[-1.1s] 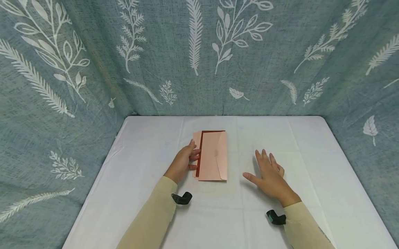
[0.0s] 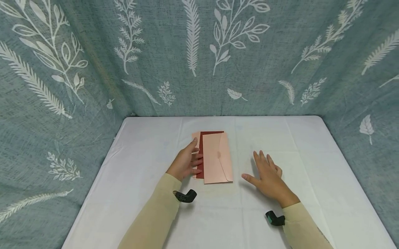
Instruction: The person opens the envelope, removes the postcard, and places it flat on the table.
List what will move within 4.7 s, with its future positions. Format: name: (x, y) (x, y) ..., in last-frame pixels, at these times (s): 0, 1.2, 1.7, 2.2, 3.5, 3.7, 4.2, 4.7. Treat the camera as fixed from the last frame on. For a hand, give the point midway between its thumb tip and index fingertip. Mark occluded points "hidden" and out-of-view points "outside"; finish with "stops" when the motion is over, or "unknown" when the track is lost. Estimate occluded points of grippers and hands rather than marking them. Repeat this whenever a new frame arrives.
pink envelope: (217, 158) (227, 160) (230, 160) (232, 161) (233, 183) stops
left hand: (191, 144) (205, 154) (209, 155) (211, 156) (210, 175) (216, 175) (222, 183) unknown

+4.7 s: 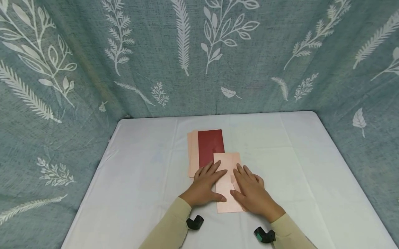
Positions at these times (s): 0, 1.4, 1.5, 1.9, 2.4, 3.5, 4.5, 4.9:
right hand: (224, 178) (235, 171) (235, 171) (238, 171) (239, 175) (239, 175) unknown

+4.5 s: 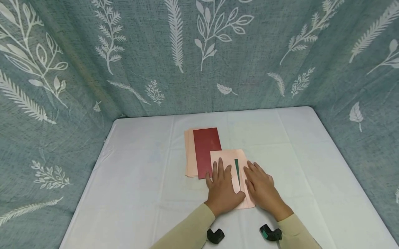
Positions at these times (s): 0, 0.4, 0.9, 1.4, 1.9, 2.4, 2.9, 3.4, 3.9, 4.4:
left hand: (227, 176) (227, 174) (228, 176) (228, 176) (232, 185) stops

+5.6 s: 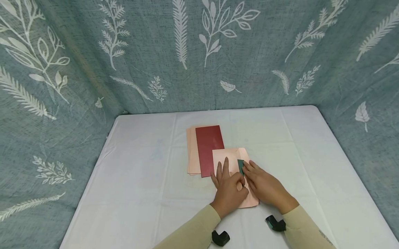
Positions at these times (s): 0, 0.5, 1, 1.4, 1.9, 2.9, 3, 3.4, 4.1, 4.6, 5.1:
right hand: (235, 172) (237, 174) (237, 174) (238, 170) (238, 168) (236, 171) (237, 170) (241, 167) (248, 159) (252, 156) (246, 157)

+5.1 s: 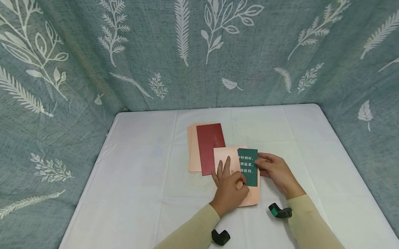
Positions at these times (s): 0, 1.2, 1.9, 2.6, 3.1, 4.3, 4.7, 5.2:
green postcard with white text: (248, 167) (255, 167) (268, 161) (281, 155) stops
right hand: (247, 155) (256, 155) (269, 150) (282, 144) (286, 144) (241, 159) (238, 166) (238, 166)

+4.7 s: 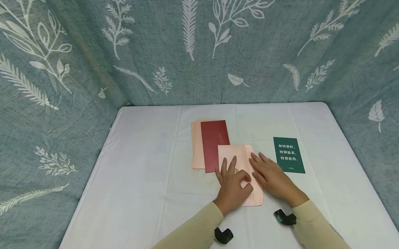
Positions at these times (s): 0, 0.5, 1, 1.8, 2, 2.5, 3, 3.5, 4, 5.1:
dark red envelope: (216, 145) (216, 145) (216, 145) (217, 144) (217, 145) (222, 149) (216, 145) (203, 138) (193, 133) (214, 144)
left hand: (239, 182) (238, 175) (215, 152) (194, 138) (196, 138) (203, 146) (199, 143) (187, 139) (175, 134) (194, 143)

